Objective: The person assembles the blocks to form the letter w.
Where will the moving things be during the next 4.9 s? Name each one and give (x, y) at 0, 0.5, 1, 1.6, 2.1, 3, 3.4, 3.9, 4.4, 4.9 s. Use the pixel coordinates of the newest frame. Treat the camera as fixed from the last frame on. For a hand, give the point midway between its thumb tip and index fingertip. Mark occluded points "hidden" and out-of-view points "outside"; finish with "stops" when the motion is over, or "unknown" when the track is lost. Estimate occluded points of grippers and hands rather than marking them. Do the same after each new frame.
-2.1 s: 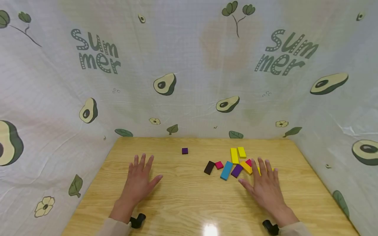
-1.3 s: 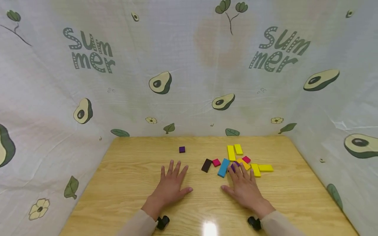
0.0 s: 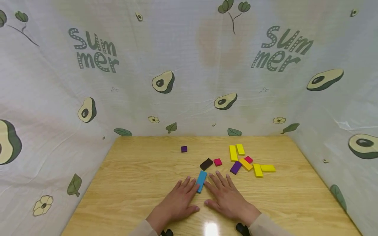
long blue block: (201, 182) (179, 186) (173, 184) stops
dark brown block: (206, 165) (206, 165) (206, 165) (206, 165) (206, 164) (205, 164) (205, 164) (197, 162) (182, 162) (172, 165)
left hand: (201, 199) (182, 201) (175, 194) (174, 190) stops
right hand: (205, 194) (185, 196) (179, 197) (183, 191) (198, 173) (209, 167) (209, 167) (200, 165) (184, 164) (174, 166)

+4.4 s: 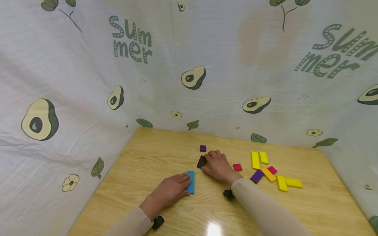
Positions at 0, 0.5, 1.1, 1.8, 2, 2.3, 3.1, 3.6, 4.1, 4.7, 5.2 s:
dark brown block: (202, 162) (192, 163) stops
right hand: (204, 164) (194, 165) (192, 165) (192, 168) (192, 168) (192, 168) (192, 170) (193, 169) (196, 170) (198, 171) unknown

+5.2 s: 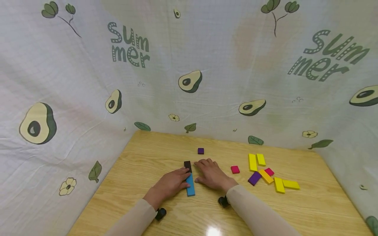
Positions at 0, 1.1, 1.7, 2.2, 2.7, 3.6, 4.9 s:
pink square block: (235, 170) (235, 170) (235, 170) (236, 169) (234, 171) (230, 175) (214, 189)

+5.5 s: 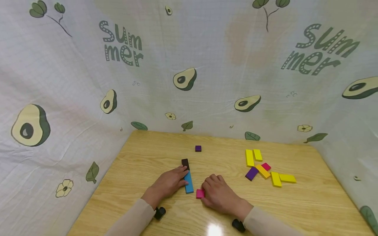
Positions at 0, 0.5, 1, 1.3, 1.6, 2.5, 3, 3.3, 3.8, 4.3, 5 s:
right hand: (203, 197) (201, 198) (200, 198) (200, 198) (200, 198) (200, 199) (201, 198) (203, 195) (229, 180) (254, 177) (256, 177)

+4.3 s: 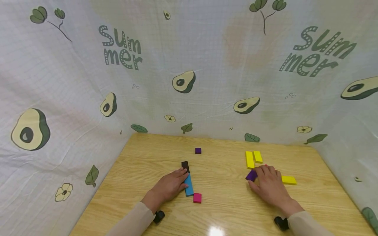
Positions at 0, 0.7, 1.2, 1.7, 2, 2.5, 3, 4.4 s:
purple rectangular block: (252, 176) (252, 175) (244, 178) (230, 180) (222, 183) (209, 187) stops
right hand: (254, 179) (256, 179) (248, 181) (233, 184) (225, 186) (212, 191) (209, 192) (210, 193)

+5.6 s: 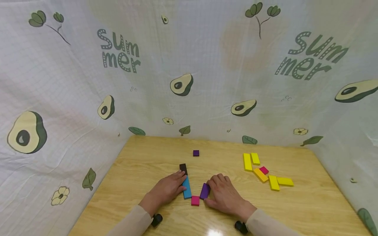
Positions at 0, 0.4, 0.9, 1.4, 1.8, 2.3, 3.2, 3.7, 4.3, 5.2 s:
orange rectangular block: (260, 175) (260, 175) (260, 175) (260, 175) (260, 175) (260, 175) (260, 175) (254, 177) (251, 178) (244, 180)
right hand: (207, 195) (207, 195) (207, 195) (207, 195) (210, 190) (222, 184) (265, 186) (254, 190) (255, 181) (247, 184)

